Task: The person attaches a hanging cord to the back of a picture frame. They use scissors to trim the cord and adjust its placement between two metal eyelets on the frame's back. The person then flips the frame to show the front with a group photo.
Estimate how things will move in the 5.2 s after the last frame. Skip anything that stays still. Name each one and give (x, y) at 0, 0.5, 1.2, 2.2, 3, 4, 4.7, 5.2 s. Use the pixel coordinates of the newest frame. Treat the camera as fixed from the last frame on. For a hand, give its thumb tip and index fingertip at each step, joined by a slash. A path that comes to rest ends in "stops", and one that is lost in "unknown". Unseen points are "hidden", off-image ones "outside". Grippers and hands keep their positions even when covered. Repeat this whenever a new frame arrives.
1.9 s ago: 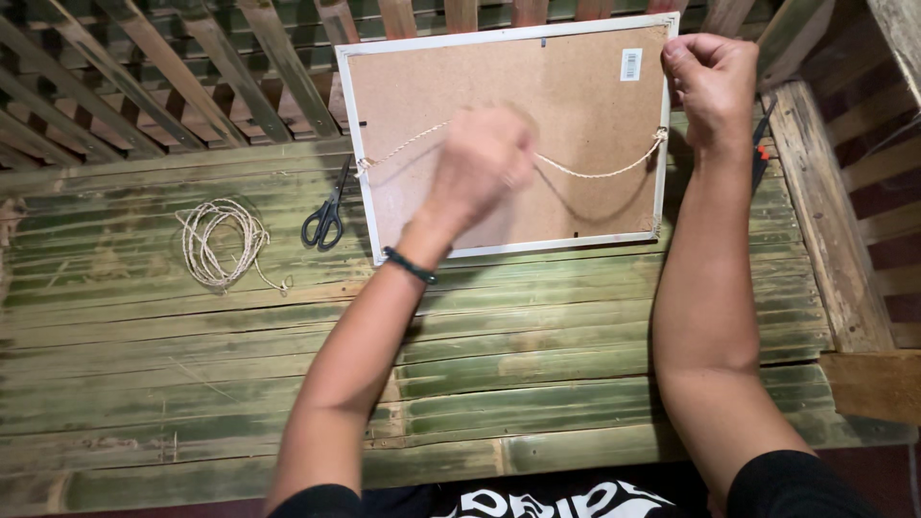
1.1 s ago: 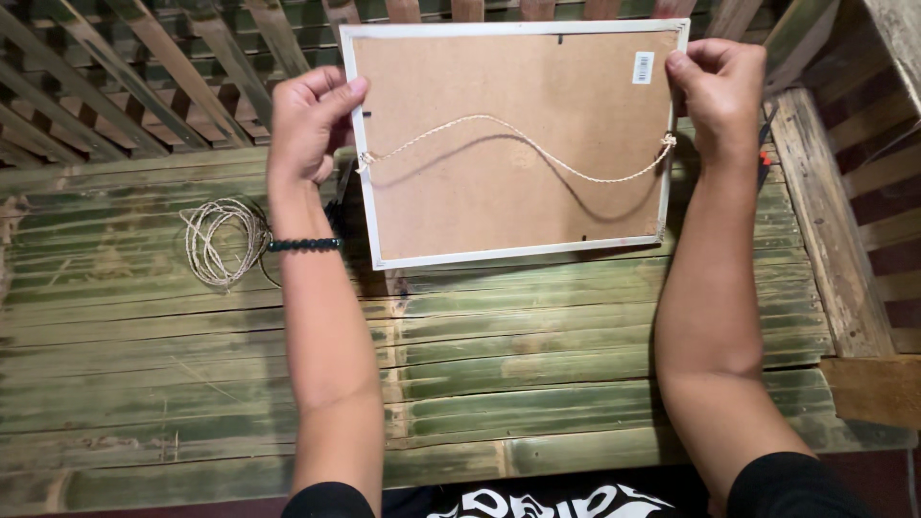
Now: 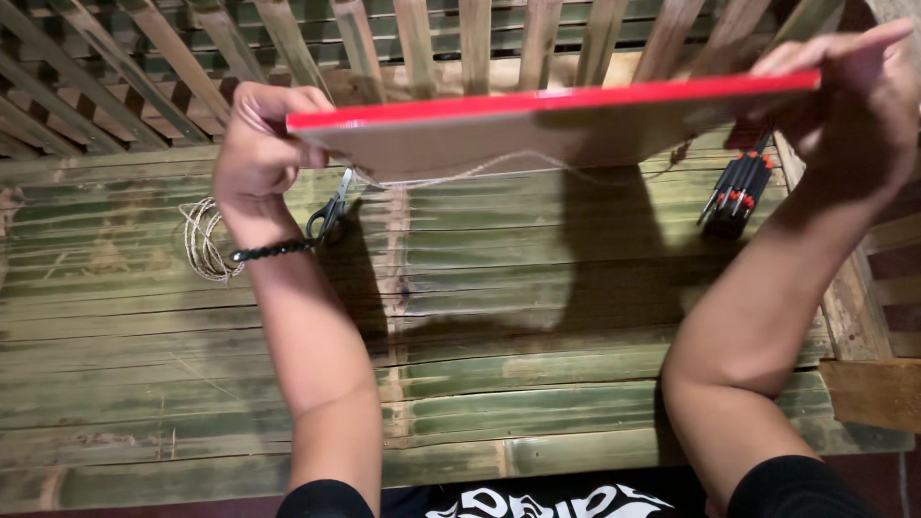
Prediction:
red picture frame with hanging cord: (532, 132) (528, 135) (526, 171) (544, 156) (540, 115) (558, 125) (527, 118) (543, 130)
left hand: (324, 156)/(324, 133) (336, 133)/(352, 119) (364, 186)/(370, 107) (426, 60)/(425, 63) (448, 5)/(443, 10) (426, 63)/(415, 76) (367, 127)/(373, 130) (374, 141)/(382, 141)
right hand: (862, 42)/(783, 92) (683, 127)/(672, 127) (673, 162)/(689, 50) (700, 42)/(691, 17) (726, 5)/outside (673, 56)/(656, 6) (740, 53)/(740, 41) (727, 64)/(729, 53)

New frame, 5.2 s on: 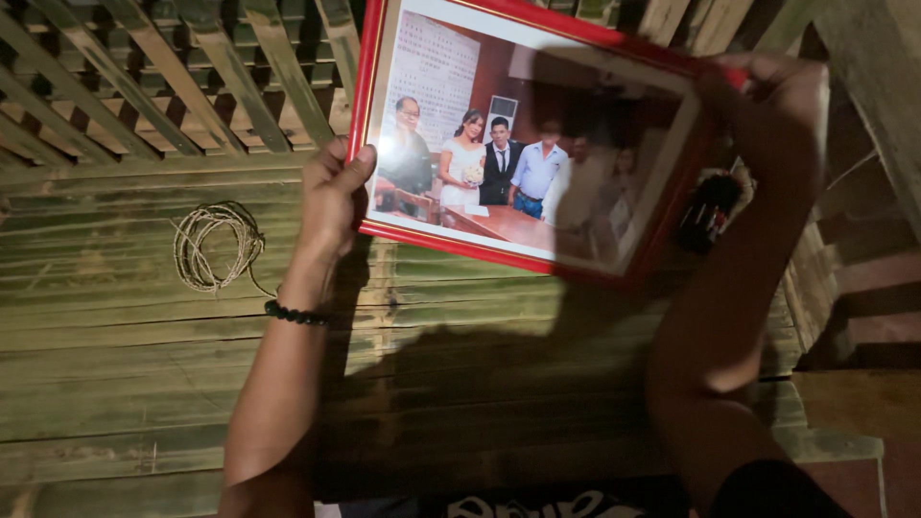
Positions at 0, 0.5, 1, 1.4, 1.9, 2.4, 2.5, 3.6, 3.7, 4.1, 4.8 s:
red picture frame with hanging cord: (532, 141) (528, 151) (512, 169) (498, 171) (501, 191) (494, 190) (490, 188) (435, 185) (439, 189) (431, 184) (426, 161)
left hand: (367, 150)/(375, 149) (370, 155)/(380, 160) (358, 141)/(374, 178) (352, 155)/(361, 187) (356, 176)/(363, 199) (346, 168)/(355, 160) (340, 162)/(350, 157) (287, 163)/(291, 139) (290, 163)/(291, 141) (279, 161)/(279, 142) (272, 136)/(267, 117)
right hand: (707, 82)/(709, 71) (679, 95)/(674, 78) (648, 89)/(642, 86) (633, 94)/(633, 89) (644, 101)/(638, 103) (636, 106)/(629, 106) (637, 101)/(626, 98) (573, 109)/(564, 110) (573, 111)/(563, 111) (570, 108)/(556, 97) (570, 86)/(564, 81)

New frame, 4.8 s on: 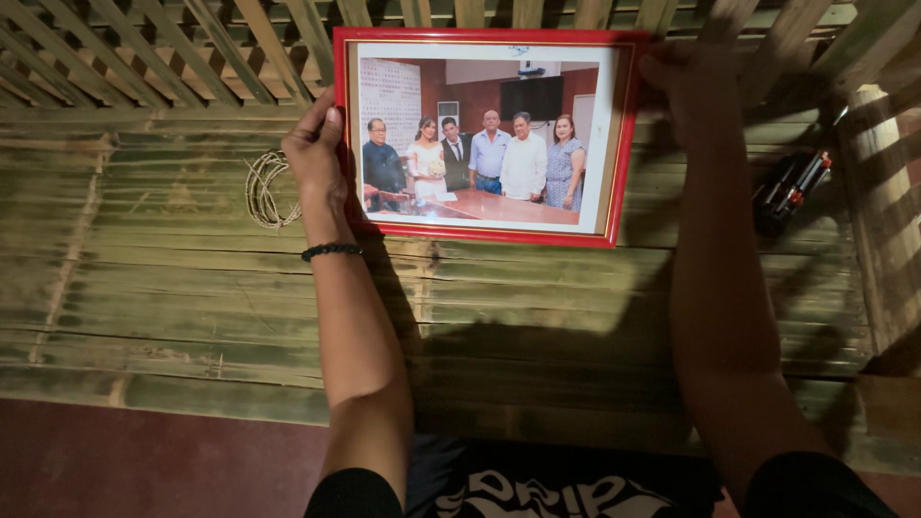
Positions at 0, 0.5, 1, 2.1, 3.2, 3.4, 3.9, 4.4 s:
red picture frame with hanging cord: (484, 138) (485, 139) (484, 137) (476, 143) (444, 163) stops
left hand: (336, 108)/(332, 88) (337, 110)/(335, 89) (335, 112)/(331, 89) (331, 121)/(322, 95) (300, 145)/(287, 117) (299, 147)/(286, 118) (296, 149)/(286, 127) (290, 148)/(278, 125)
right hand: (649, 61)/(642, 54) (647, 63)/(642, 52) (649, 60)/(645, 46) (639, 61)/(630, 50) (585, 77)/(590, 86) (574, 81)/(573, 84) (429, 181)/(423, 121) (464, 165)/(451, 127)

